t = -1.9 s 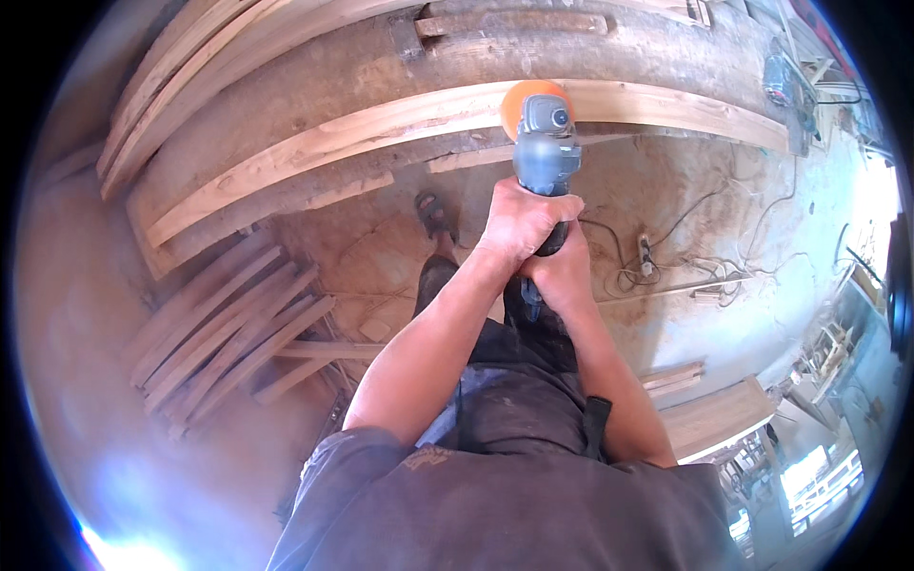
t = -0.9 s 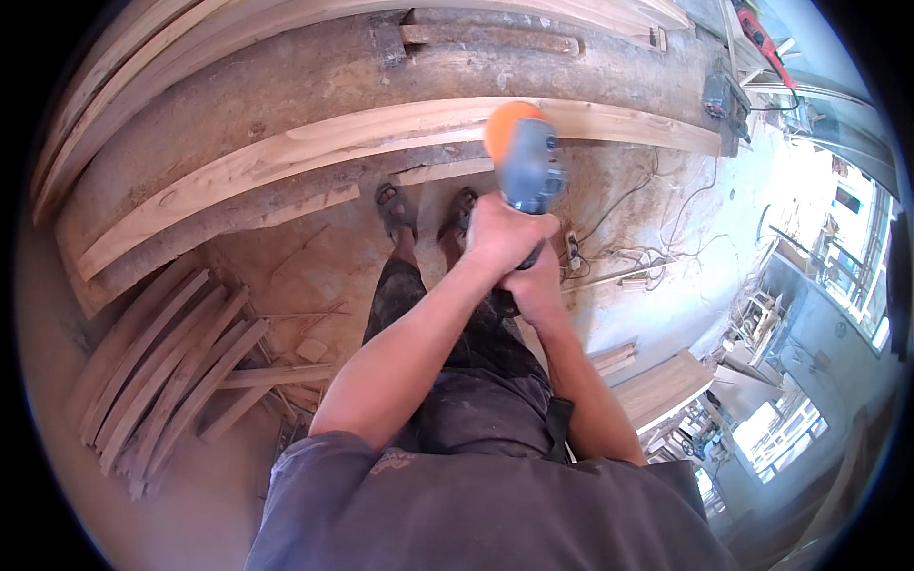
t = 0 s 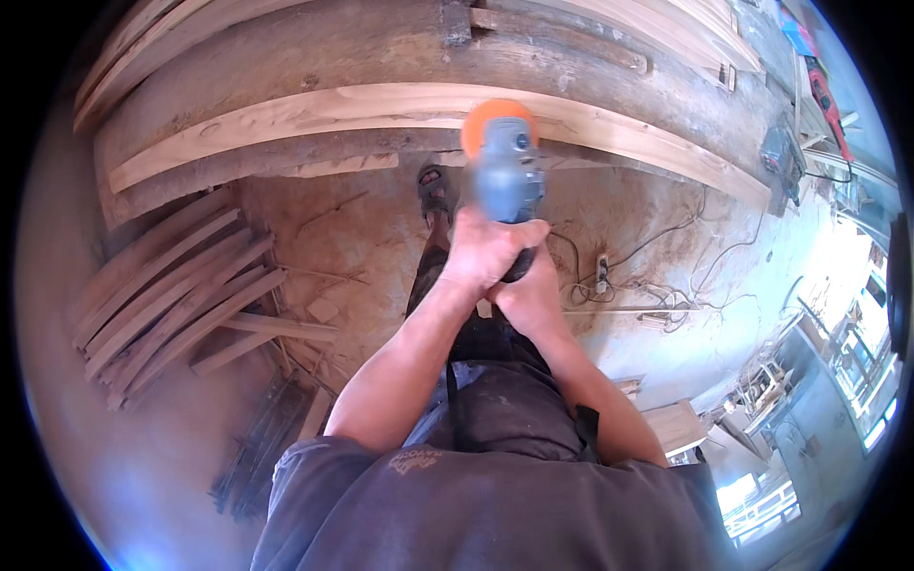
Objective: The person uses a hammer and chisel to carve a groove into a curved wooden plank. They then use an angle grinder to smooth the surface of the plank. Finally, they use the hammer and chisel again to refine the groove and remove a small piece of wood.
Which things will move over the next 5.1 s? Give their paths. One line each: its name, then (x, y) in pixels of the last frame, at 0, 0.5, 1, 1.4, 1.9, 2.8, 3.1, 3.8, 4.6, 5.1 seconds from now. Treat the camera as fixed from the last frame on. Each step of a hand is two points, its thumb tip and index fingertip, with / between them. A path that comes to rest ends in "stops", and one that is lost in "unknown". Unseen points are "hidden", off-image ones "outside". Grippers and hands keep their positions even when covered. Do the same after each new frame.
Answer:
angle grinder with orange disc: (507, 190) (449, 179) (477, 185) (479, 184) (446, 184) (500, 180) (468, 181) (477, 195) (524, 184) (506, 173)
left hand: (536, 223)/(525, 220) (492, 210)/(484, 212) (501, 218)/(490, 218) (509, 223)/(498, 214) (492, 228)/(490, 212) (534, 229)/(526, 224) (506, 226)/(498, 218) (508, 243)/(505, 228) (541, 233)/(531, 227) (527, 225)/(520, 212)
right hand: (471, 277)/(505, 230) (445, 271)/(472, 220) (449, 277)/(477, 228) (454, 273)/(474, 227) (447, 276)/(465, 228) (478, 272)/(495, 236) (454, 273)/(473, 234) (452, 288)/(475, 242) (478, 270)/(500, 235) (464, 261)/(486, 228)

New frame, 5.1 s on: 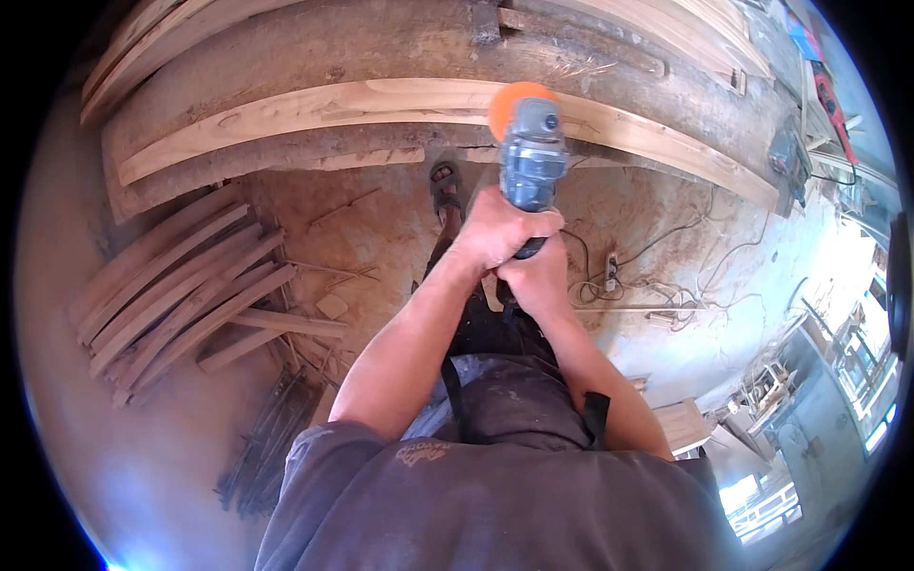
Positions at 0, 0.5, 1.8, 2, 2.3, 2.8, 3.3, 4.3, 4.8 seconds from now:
angle grinder with orange disc: (531, 170) (485, 158) (463, 161) (495, 162) (528, 162) (558, 167) (527, 158) (494, 194) (520, 189)
left hand: (552, 221)/(544, 208) (528, 208)/(523, 201) (510, 206)/(504, 197) (532, 210)/(527, 201) (561, 213)/(551, 205) (585, 217)/(572, 212) (562, 209)/(554, 202) (548, 238)/(543, 225) (566, 236)/(561, 223)
right hand: (488, 255)/(509, 223) (469, 252)/(490, 212) (457, 250)/(477, 213) (475, 249)/(495, 217) (494, 245)/(515, 211) (518, 248)/(539, 215) (497, 243)/(519, 213) (496, 280)/(517, 240) (507, 277)/(530, 230)

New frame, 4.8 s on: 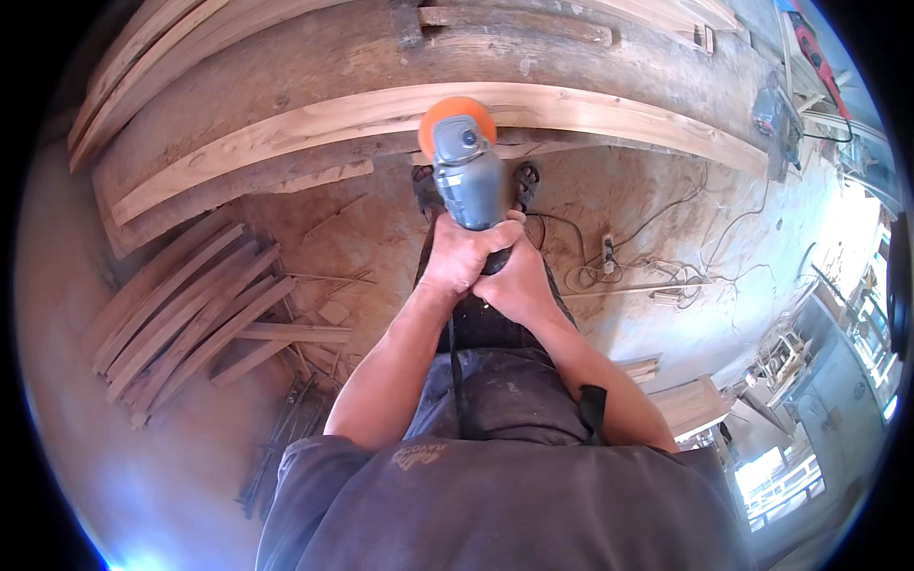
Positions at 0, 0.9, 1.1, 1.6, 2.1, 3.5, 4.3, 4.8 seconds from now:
angle grinder with orange disc: (470, 187) (585, 175) (555, 162) (540, 152) (386, 152) (698, 184) (768, 180) (800, 216)
left hand: (518, 230)/(516, 216) (603, 224)/(588, 222) (590, 204)/(576, 208) (568, 200)/(556, 198) (422, 183)/(420, 182) (709, 223)/(683, 217) (688, 184)/(666, 141) (597, 130)/(617, 94)
right hand: (469, 276)/(489, 226) (546, 258)/(558, 228) (531, 247)/(547, 215) (515, 240)/(527, 211) (396, 249)/(406, 208) (664, 236)/(665, 225) (768, 243)/(739, 180) (798, 258)/(780, 217)

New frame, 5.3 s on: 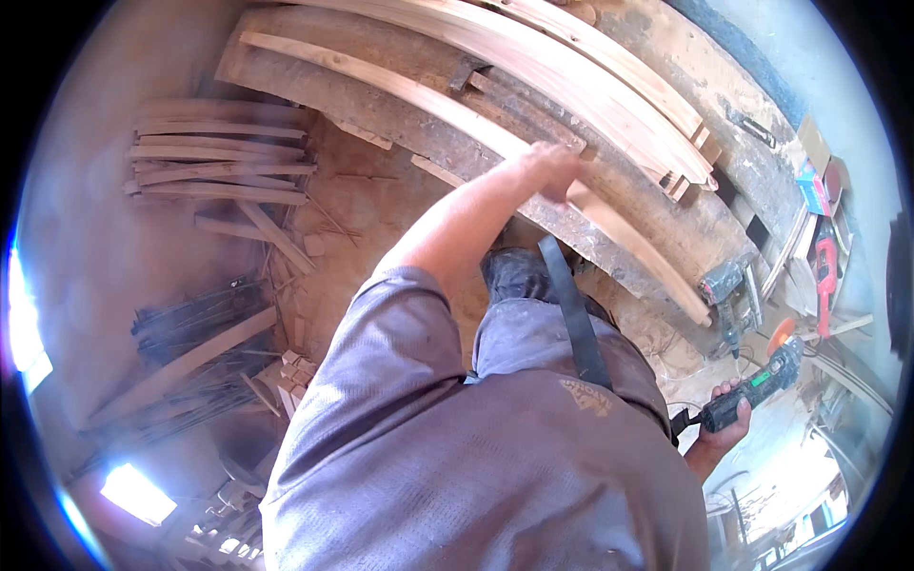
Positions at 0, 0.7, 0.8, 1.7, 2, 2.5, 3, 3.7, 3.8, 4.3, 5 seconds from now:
angle grinder with orange disc: (754, 387) (755, 365) (752, 368) (715, 272) (702, 266) (687, 286) stops
curved wooden plank with a dark knot hole: (503, 143) (510, 152) (523, 165) (515, 171) (501, 173) (498, 181) (489, 182) (492, 171) (482, 162) (439, 141) (447, 129)
wooden-handled hammer: (514, 104) (514, 104) (514, 104) (514, 104) (514, 104) (514, 104) (514, 104) (514, 104) (514, 104) (514, 104) (505, 160)
left hand: (561, 206)/(590, 183) (585, 227)/(599, 215) (588, 244)/(602, 223) (532, 158)/(504, 159) (519, 147)/(480, 168) (510, 155)/(480, 163) (513, 169)/(503, 174) (501, 192)/(512, 170) (482, 173)/(490, 150) (432, 139)/(440, 120) (430, 124)/(439, 110)
right hand: (742, 403)/(740, 379) (744, 376)/(742, 358) (737, 381)/(733, 366) (704, 310)/(735, 275) (702, 312)/(719, 269) (673, 320)/(704, 286) (666, 304)/(702, 283) (614, 297)/(618, 270) (601, 278)/(605, 249) (546, 146)/(551, 115) (498, 196)/(502, 188)

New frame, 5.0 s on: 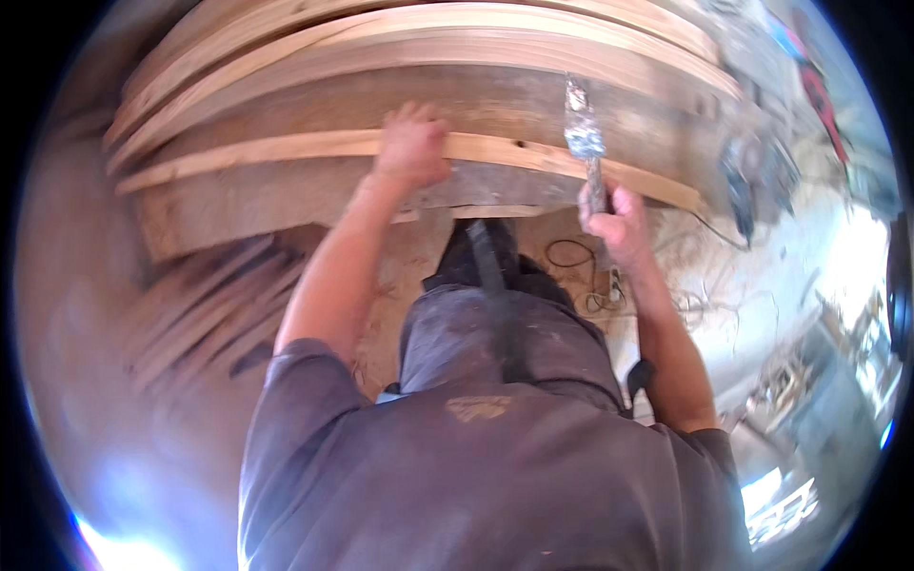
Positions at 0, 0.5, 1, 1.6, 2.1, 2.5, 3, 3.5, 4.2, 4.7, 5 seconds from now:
curved wooden plank with a dark knot hole: (436, 144) (454, 142) (451, 143) (456, 141) (451, 146) (451, 148) (447, 144) (456, 147) stops
wooden-handled hammer: (594, 178) (588, 224) (533, 198) (509, 188) (532, 209) (607, 184) (616, 164) (593, 166) (619, 177) (703, 253) (669, 283)
flat metal chisel: (732, 16) (732, 16) (732, 16) (732, 16) (732, 16) (732, 16) (732, 16) (732, 16) (676, 109) (594, 221) (586, 202)
left hand: (443, 158)/(442, 138) (449, 153)/(444, 132) (449, 158)/(443, 136) (448, 160)/(442, 137) (440, 162)/(440, 138) (440, 161)/(439, 136) (436, 158)/(439, 126) (714, 31)/(719, 14) (730, 3)/(754, 13) (618, 241)/(636, 234) (616, 228)/(623, 220)
right hand: (588, 211)/(584, 199) (566, 220)/(562, 221) (514, 187)/(517, 186) (505, 182)/(503, 187) (513, 197)/(509, 205) (598, 192)/(612, 178) (613, 193)/(622, 171) (592, 202)/(607, 175) (616, 212)/(628, 188) (682, 248)/(678, 251) (645, 284)/(642, 286)

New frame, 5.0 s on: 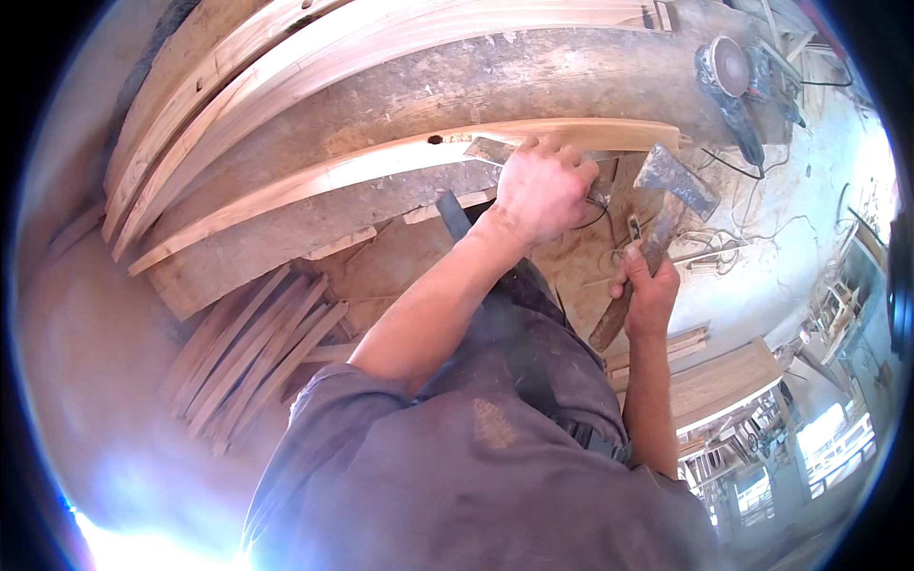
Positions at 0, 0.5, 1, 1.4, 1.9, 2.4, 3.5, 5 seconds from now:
wooden-handled hammer: (654, 243) (644, 253) (691, 256) (657, 240) (599, 215) (627, 237) (600, 209) (617, 207)
flat metal chisel: (537, 170) (534, 151) (531, 150) (528, 146) (503, 146) (511, 146) (493, 142) (483, 137)
left hand: (574, 192)/(580, 181) (561, 167)/(569, 154) (564, 160)/(564, 155) (561, 159)/(558, 152) (544, 159)/(547, 147) (555, 162)/(560, 150) (531, 154)/(530, 147) (517, 147)/(522, 142)
right hand: (631, 247)/(630, 248) (613, 234)/(614, 240) (662, 241)/(671, 246) (614, 223)/(627, 226) (565, 237)/(577, 230) (592, 252)/(607, 251) (570, 234)/(585, 230) (570, 221)/(582, 220)

